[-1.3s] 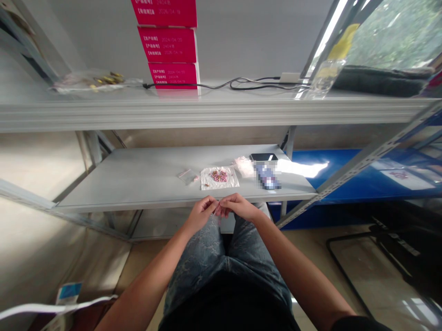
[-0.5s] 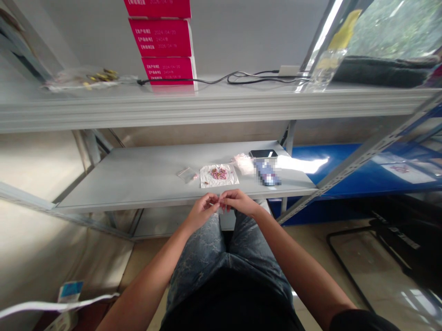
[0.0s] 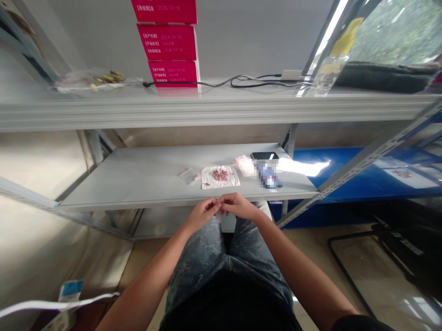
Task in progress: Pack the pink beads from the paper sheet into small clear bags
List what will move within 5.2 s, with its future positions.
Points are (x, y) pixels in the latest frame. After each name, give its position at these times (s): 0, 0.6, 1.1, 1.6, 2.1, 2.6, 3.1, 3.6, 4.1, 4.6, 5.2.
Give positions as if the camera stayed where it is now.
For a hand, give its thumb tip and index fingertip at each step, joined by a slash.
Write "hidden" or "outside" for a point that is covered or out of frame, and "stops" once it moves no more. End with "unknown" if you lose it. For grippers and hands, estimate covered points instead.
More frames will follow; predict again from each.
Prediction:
left hand: (221, 205)/(217, 212) (218, 210)/(218, 216) (221, 206)/(217, 215) (222, 212)/(222, 218) (222, 212)/(222, 218) (219, 211)/(217, 216) (224, 211)/(221, 199) (226, 212)/(224, 197) (221, 207)/(221, 199) (215, 197)/(218, 200) (217, 198)/(223, 199)
right hand: (220, 207)/(218, 210) (217, 208)/(220, 213) (218, 209)/(220, 213) (221, 210)/(221, 215) (221, 211)/(221, 214) (221, 211)/(223, 213) (226, 204)/(228, 210) (223, 202)/(227, 209) (222, 201)/(228, 209) (223, 200)/(222, 200) (220, 204)/(222, 208)

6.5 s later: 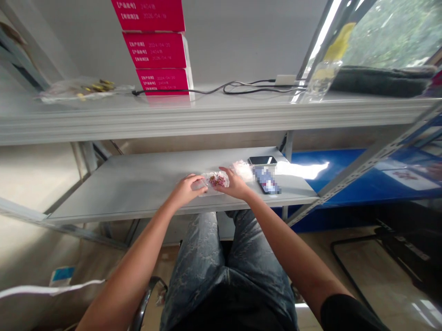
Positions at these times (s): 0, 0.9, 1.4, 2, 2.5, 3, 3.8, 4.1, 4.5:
small clear zip bag: (200, 185) (207, 181) (208, 181) (207, 179) (207, 180) (196, 174) (206, 194) (210, 213) (215, 221)
left hand: (206, 188)/(206, 181) (206, 183)/(209, 179) (206, 183)/(210, 178) (204, 182)/(210, 177) (202, 183)/(212, 179) (195, 162)/(201, 165) (200, 184)/(210, 185) (207, 199)/(216, 203) (215, 206)/(215, 221)
right hand: (215, 188)/(219, 169) (208, 191)/(213, 176) (208, 190)/(213, 177) (208, 190)/(214, 171) (208, 190)/(214, 172) (210, 190)/(214, 171) (234, 178)/(229, 174) (224, 192)/(222, 195) (222, 214)/(224, 222)

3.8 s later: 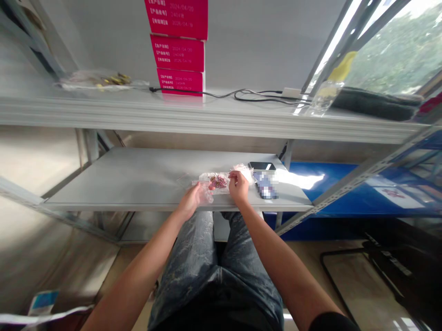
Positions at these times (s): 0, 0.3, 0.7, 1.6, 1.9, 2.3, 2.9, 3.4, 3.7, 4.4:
small clear zip bag: (206, 192) (209, 210) (213, 219) (221, 214) (221, 205) (246, 173) (241, 173) hidden hidden hidden
small clear zip bag: hidden (185, 180) (185, 180) (185, 180) (185, 180) (185, 180) (185, 181) (182, 182) (212, 218) (222, 225)
left hand: (201, 182)/(210, 184) (207, 196)/(215, 202) (214, 204)/(213, 219) (218, 209)/(219, 212) (213, 205)/(214, 205) (207, 200)/(208, 201) (187, 185)/(188, 182) (182, 185)/(184, 184) (202, 213)/(205, 214) (211, 220)/(210, 225)
right hand: (234, 180)/(229, 175) (224, 192)/(221, 194) (221, 213)/(222, 220) (229, 204)/(228, 212) (229, 199)/(230, 204) (254, 172)/(255, 175) (248, 188)/(249, 187) (230, 230)/(226, 229) (223, 231)/(221, 221) (232, 223)/(230, 229)

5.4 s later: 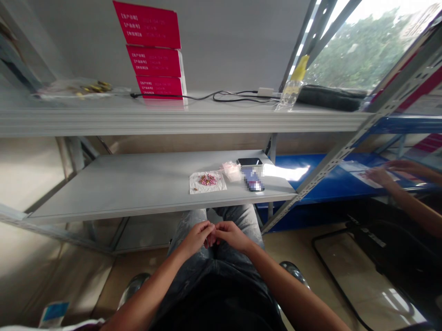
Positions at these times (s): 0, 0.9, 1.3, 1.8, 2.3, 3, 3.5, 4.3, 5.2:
small clear zip bag: (213, 235) (214, 234) (215, 231) (215, 227) (215, 227) stops
left hand: (215, 226)/(214, 236) (216, 234)/(214, 238) (217, 227)/(214, 233) (213, 221)/(212, 226) (211, 218)/(211, 225) (214, 220)/(214, 228) (215, 222)/(214, 229) stops
right hand: (212, 233)/(212, 239) (214, 230)/(215, 235) (215, 225)/(216, 229) (212, 217)/(213, 224) (212, 222)/(214, 229) (214, 220)/(216, 226) (214, 222)/(215, 228) stops

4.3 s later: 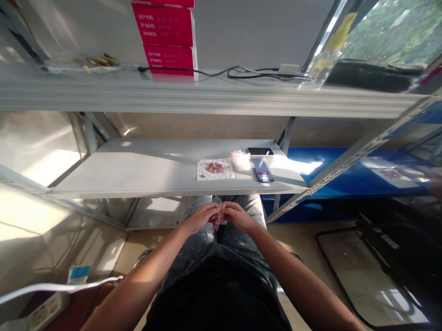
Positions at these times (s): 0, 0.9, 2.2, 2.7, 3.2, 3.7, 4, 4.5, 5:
small clear zip bag: (220, 216) (220, 217) (219, 210) (216, 208) (215, 206) (217, 207) (216, 206) (221, 214) (222, 216)
left hand: (221, 209)/(219, 216) (222, 210)/(220, 215) (226, 219)/(224, 198) (223, 211)/(223, 199) (218, 201)/(222, 200) (219, 202)/(222, 206) (218, 204)/(221, 204) (224, 210)/(224, 215) (224, 208)/(223, 222)
right hand: (221, 211)/(224, 214) (221, 211)/(223, 215) (224, 205)/(225, 208) (225, 204)/(226, 209) (222, 205)/(221, 203) (222, 205)/(222, 211) (223, 204)/(222, 201) (224, 205)/(220, 204) (224, 209)/(223, 208)

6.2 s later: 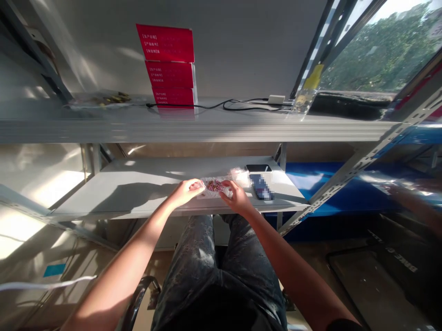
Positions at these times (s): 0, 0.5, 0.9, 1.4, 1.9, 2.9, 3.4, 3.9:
small clear zip bag: (198, 187) (204, 182) (205, 181) (201, 175) (198, 175) (197, 175) (199, 177) (210, 181)
left hand: (204, 188)/(204, 187) (206, 188)/(206, 186) (205, 186)/(208, 184) (208, 176)/(207, 174) (197, 167)/(199, 167) (196, 169)/(200, 172) (199, 173)/(202, 176) (208, 179)/(210, 182)
right hand: (220, 192)/(221, 184) (206, 194)/(211, 179) (207, 193)/(211, 179) (207, 193)/(212, 179) (207, 193)/(213, 177) (204, 194)/(210, 178) (204, 191)/(210, 177) (213, 175)/(215, 179)

